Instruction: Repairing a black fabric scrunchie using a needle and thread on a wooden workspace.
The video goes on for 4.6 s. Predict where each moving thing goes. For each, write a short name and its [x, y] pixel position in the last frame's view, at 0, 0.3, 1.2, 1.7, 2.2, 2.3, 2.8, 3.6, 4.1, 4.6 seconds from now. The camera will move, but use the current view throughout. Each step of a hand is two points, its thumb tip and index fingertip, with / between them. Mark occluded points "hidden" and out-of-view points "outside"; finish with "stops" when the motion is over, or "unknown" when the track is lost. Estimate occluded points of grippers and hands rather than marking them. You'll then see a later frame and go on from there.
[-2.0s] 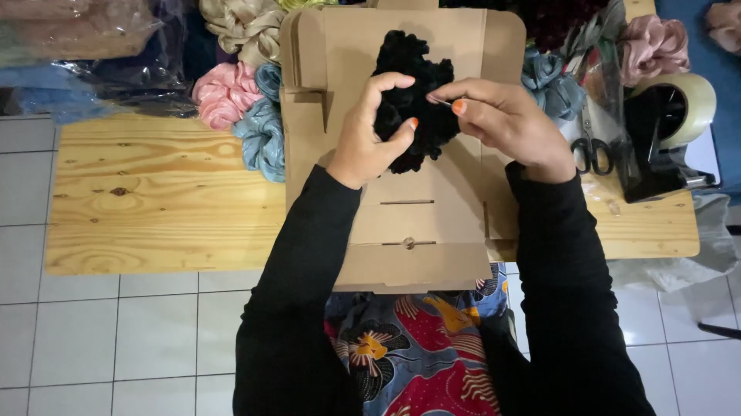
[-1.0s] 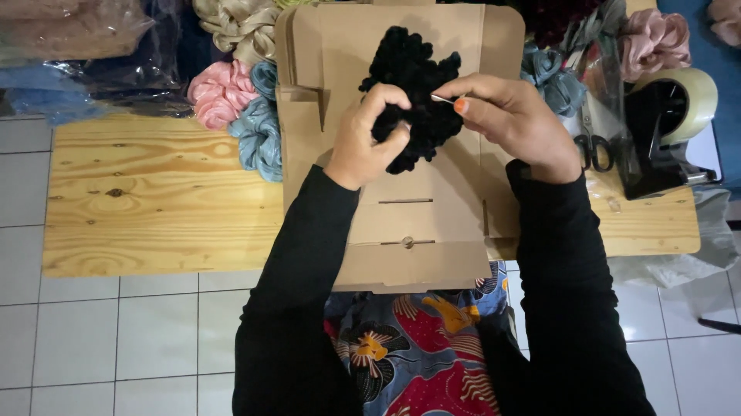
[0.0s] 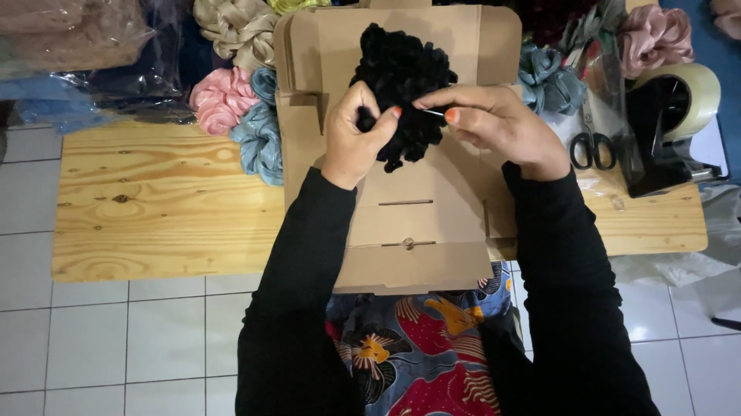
black ruffled scrunchie: [403, 96] [403, 96] [409, 100] [410, 98] [409, 76] [413, 82] [411, 96] stops
metal needle: [435, 112] [435, 113] [452, 102] [452, 92] [430, 106] [426, 108] [422, 113] [439, 112] [433, 114] [432, 109]
left hand: [396, 108]/[375, 117] [386, 104]/[367, 113] [395, 115]/[417, 118] [392, 113]/[413, 118] [396, 113]/[408, 112] [397, 121]/[385, 90] [396, 110]/[382, 69] [395, 125]/[394, 121] [399, 107]/[377, 106] [400, 109]/[380, 87]
right hand: [452, 114]/[421, 103] [445, 111]/[421, 102] [465, 103]/[438, 98] [466, 96]/[443, 92] [443, 105]/[419, 86] [440, 110]/[417, 90] [438, 115]/[417, 109] [452, 114]/[427, 105] [447, 116]/[423, 102] [444, 111]/[421, 104]

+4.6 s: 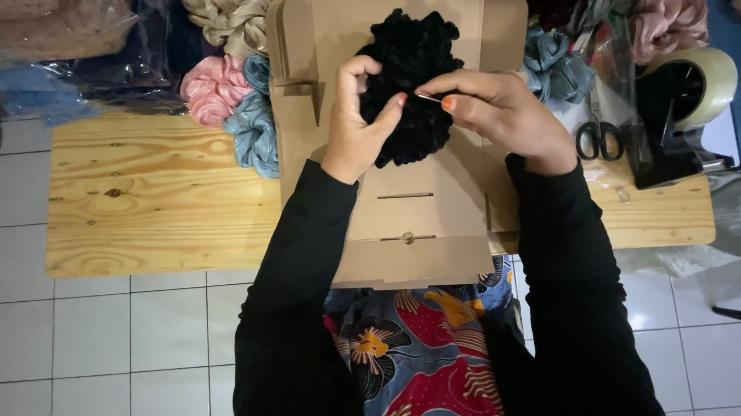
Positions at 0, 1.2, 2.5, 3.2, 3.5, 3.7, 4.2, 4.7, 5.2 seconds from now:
black ruffled scrunchie: [411, 88] [407, 90] [414, 98] [409, 96] [407, 96] [409, 97] [411, 112] [410, 96] [407, 90]
metal needle: [432, 98] [442, 91] [438, 92] [441, 84] [451, 86] [449, 84] [422, 122] [430, 102] [445, 86]
left hand: [399, 98]/[378, 75] [395, 97]/[390, 87] [395, 99]/[380, 67] [390, 88]/[393, 58] [385, 91]/[396, 73] [381, 105]/[388, 98] [394, 83]/[385, 77] [396, 111]/[382, 79] [386, 107]/[374, 78]
right hand: [445, 100]/[420, 92] [459, 92]/[431, 76] [454, 94]/[426, 81] [454, 83]/[427, 68] [465, 85]/[438, 78] [460, 90]/[434, 75] [437, 119]/[410, 103] [447, 102]/[418, 96] [457, 91]/[435, 84]

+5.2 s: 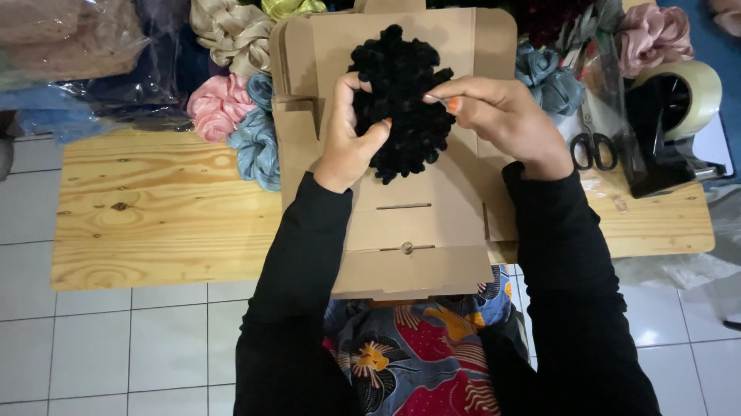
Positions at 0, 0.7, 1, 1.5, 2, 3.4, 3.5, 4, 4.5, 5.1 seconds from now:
black ruffled scrunchie: [403, 104] [403, 110] [402, 109] [402, 109] [404, 110] [407, 113] [406, 113] [408, 117] [409, 118] [404, 100]
metal needle: [439, 99] [429, 123] [430, 123] [436, 114] [436, 106] [437, 104] [443, 102] [441, 103] [438, 107] [446, 93]
left hand: [383, 120]/[371, 93] [387, 108]/[380, 109] [395, 119]/[373, 112] [402, 132]/[387, 106] [397, 130]/[383, 101] [402, 134]/[401, 110] [404, 128]/[401, 110] [401, 120]/[385, 104] [395, 129]/[406, 123] [389, 121]/[400, 110]
right hand: [450, 104]/[429, 98] [444, 125]/[418, 108] [445, 124]/[417, 107] [449, 115]/[422, 106] [452, 110]/[427, 101] [454, 104]/[430, 98] [459, 105]/[433, 94] [455, 104]/[431, 79] [450, 108]/[426, 102] [453, 98]/[428, 85]

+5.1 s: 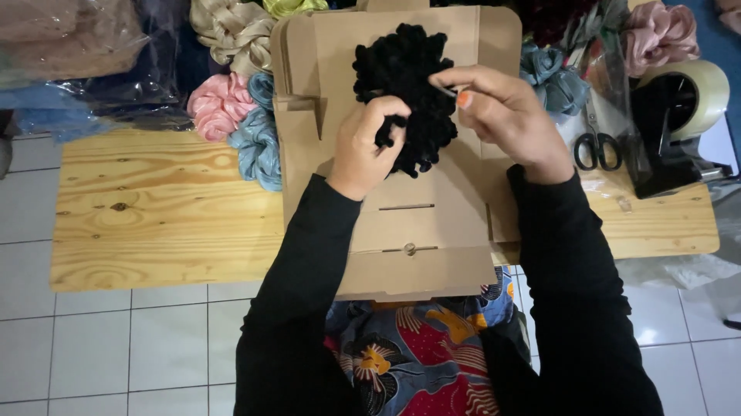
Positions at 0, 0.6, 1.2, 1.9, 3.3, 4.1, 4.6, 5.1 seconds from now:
black ruffled scrunchie: [408, 99] [410, 117] [407, 109] [404, 98] [409, 105] [412, 109] [413, 110] [413, 115]
metal needle: [450, 92] [431, 116] [436, 108] [445, 101] [436, 111] [439, 111] [443, 106] [450, 101]
left hand: [392, 121]/[403, 109] [406, 116]/[389, 85] [403, 121]/[388, 81] [387, 127]/[382, 114] [396, 129]/[386, 108] [392, 135]/[411, 122] [405, 131]/[407, 124] [413, 129]/[387, 120]
right hand: [458, 98]/[432, 84] [443, 114]/[413, 109] [449, 109]/[423, 105] [456, 104]/[432, 99] [449, 114]/[426, 109] [451, 111]/[427, 102] [453, 108]/[433, 100] [462, 102]/[438, 91]

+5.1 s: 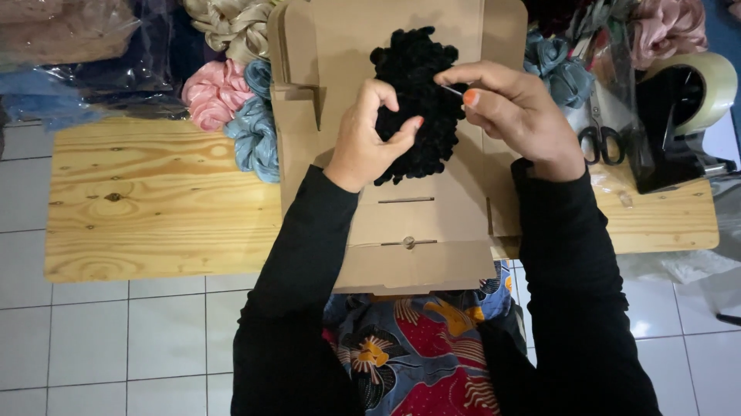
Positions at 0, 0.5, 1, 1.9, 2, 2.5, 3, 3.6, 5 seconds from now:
black ruffled scrunchie: [416, 105] [416, 106] [416, 103] [413, 94] [412, 92] [414, 88] [416, 94] stops
metal needle: [454, 91] [448, 91] [462, 79] [449, 84] [447, 80] [452, 68] [443, 70] [443, 71] [440, 84]
left hand: [416, 120]/[389, 110] [419, 118]/[383, 51] [413, 116]/[387, 64] [413, 116]/[392, 96] [412, 108]/[390, 87] [408, 82]/[378, 39] [392, 114]/[397, 89] [398, 99]/[384, 89] [399, 107]/[388, 101]
right hand: [467, 92]/[442, 80] [463, 96]/[438, 86] [471, 82]/[446, 76] [461, 86]/[438, 70] [462, 80]/[439, 64] [465, 67]/[443, 63] [455, 68]/[428, 73] [456, 71]/[431, 69] [451, 83]/[431, 84]

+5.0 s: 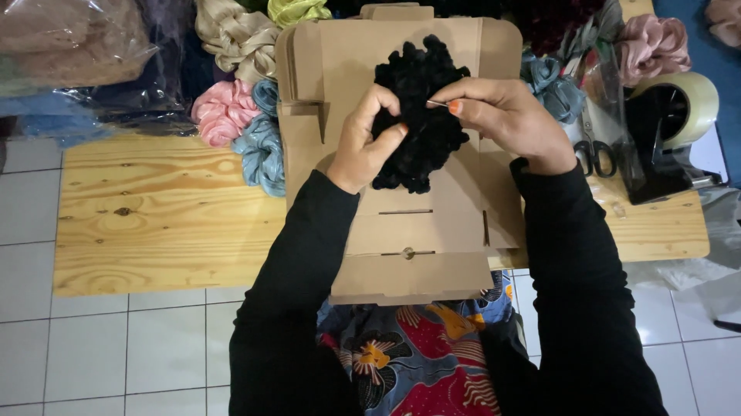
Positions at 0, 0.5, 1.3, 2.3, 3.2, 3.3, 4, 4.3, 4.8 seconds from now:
metal needle: [440, 104] [446, 100] [458, 99] [440, 102] [448, 97] [461, 92] [441, 98] [445, 97] [435, 116]
left hand: [401, 125]/[391, 119] [400, 112]/[384, 89] [381, 121]/[411, 116] [417, 116]/[414, 122] [412, 127]/[422, 121] [408, 125]/[418, 121] [413, 119]/[393, 135] [408, 115]/[387, 125] [407, 112]/[385, 129]
right hand: [450, 103]/[431, 103] [456, 100]/[433, 98] [466, 96]/[442, 102] [450, 103]/[431, 100] [458, 97]/[436, 97] [470, 92]/[446, 90] [454, 101]/[429, 100] [455, 98]/[431, 99] [449, 114]/[425, 110]

